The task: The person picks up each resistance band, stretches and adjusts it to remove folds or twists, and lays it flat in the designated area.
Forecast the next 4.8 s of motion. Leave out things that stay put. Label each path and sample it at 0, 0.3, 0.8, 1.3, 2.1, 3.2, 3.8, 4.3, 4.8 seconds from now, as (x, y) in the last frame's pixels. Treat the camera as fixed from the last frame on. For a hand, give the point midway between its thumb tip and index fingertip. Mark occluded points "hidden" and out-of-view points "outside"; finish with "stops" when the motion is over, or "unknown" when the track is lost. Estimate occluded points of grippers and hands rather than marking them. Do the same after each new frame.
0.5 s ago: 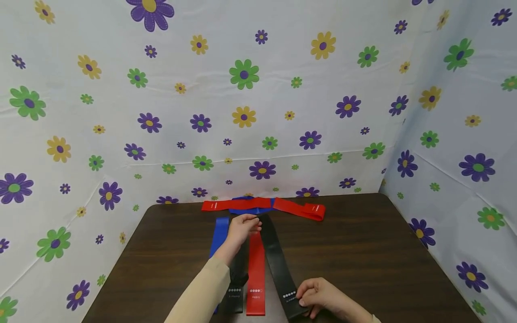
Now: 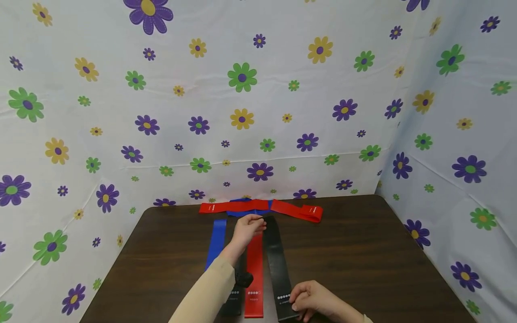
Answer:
left hand: (263, 220) (265, 219) (266, 220) (266, 219) (266, 220) (267, 220) (268, 226) (274, 236) (272, 234)

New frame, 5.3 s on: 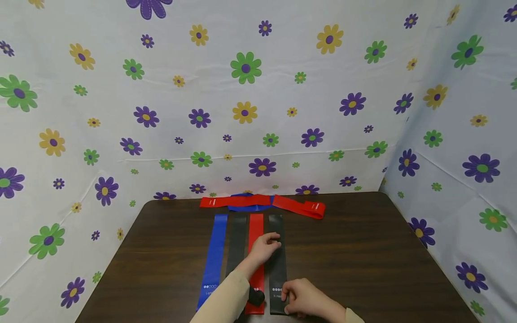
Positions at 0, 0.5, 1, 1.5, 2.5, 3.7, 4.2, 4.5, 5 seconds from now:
red resistance band: (300, 207) (300, 207) (300, 207) (299, 207) (294, 225) (294, 221) (297, 217) (298, 215) (300, 226)
left hand: (280, 243) (280, 243) (277, 234) (277, 234) (282, 235) (292, 229) (288, 231) (285, 236) (292, 253)
right hand: (284, 311) (303, 250) (321, 212) (318, 210) (297, 231) (305, 236) (305, 220) (307, 213) (310, 215)

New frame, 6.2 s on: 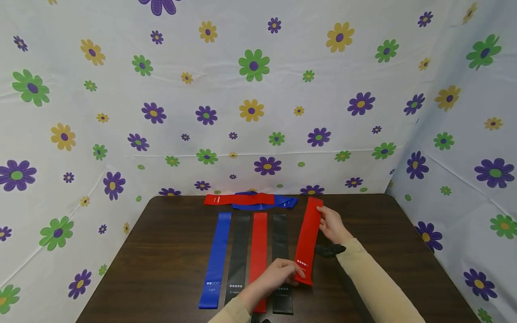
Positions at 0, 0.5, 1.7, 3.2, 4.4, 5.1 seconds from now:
red resistance band: (308, 240) (307, 241) (306, 246) (305, 252) (305, 255) (304, 257)
left hand: (301, 276) (306, 285) (308, 298) (311, 304) (312, 306) (312, 308)
right hand: (318, 207) (314, 206) (312, 208) (310, 207) (309, 210) (306, 213)

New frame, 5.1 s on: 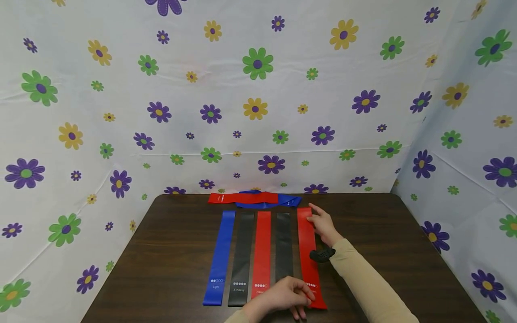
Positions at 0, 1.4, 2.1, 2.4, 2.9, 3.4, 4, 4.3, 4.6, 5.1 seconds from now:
left hand: (315, 306) (313, 310) (313, 310) (312, 310) (312, 310) (308, 290) (288, 252) (271, 238) (261, 235) (261, 238)
right hand: (310, 212) (310, 213) (310, 214) (311, 210) (300, 211) (292, 209) (291, 204) (288, 206) (276, 206) (269, 210)

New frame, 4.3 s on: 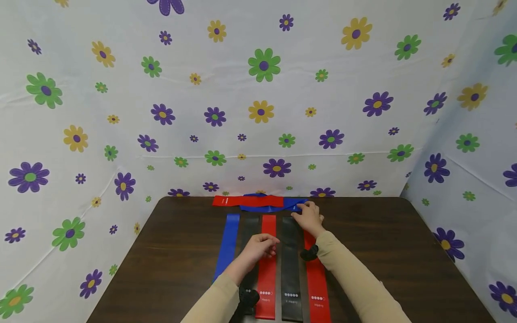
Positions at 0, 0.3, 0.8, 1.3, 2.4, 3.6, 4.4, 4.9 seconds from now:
red resistance band: (249, 201) (249, 201) (249, 201) (248, 201) (251, 202) (254, 204) (249, 192) (237, 189)
left hand: (277, 244) (266, 240) (266, 243) (268, 247) (268, 249) (268, 249) (266, 249) (245, 217)
right hand: (294, 210) (282, 210) (274, 214) (274, 212) (285, 202) (285, 206) (260, 180) (247, 176)

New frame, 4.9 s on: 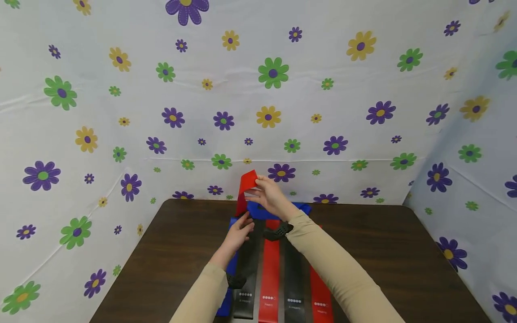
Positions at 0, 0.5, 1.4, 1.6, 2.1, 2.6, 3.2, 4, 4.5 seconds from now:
red resistance band: (242, 191) (248, 202) (278, 225) (279, 224) (285, 232) (285, 232) (293, 240) (303, 248) (313, 256)
left hand: (250, 219) (229, 209) (234, 220) (233, 225) (240, 232) (242, 237) (258, 253) (284, 292) (307, 309)
right hand: (253, 179) (270, 190) (320, 211) (324, 213) (326, 214) (325, 215) (327, 210) stops

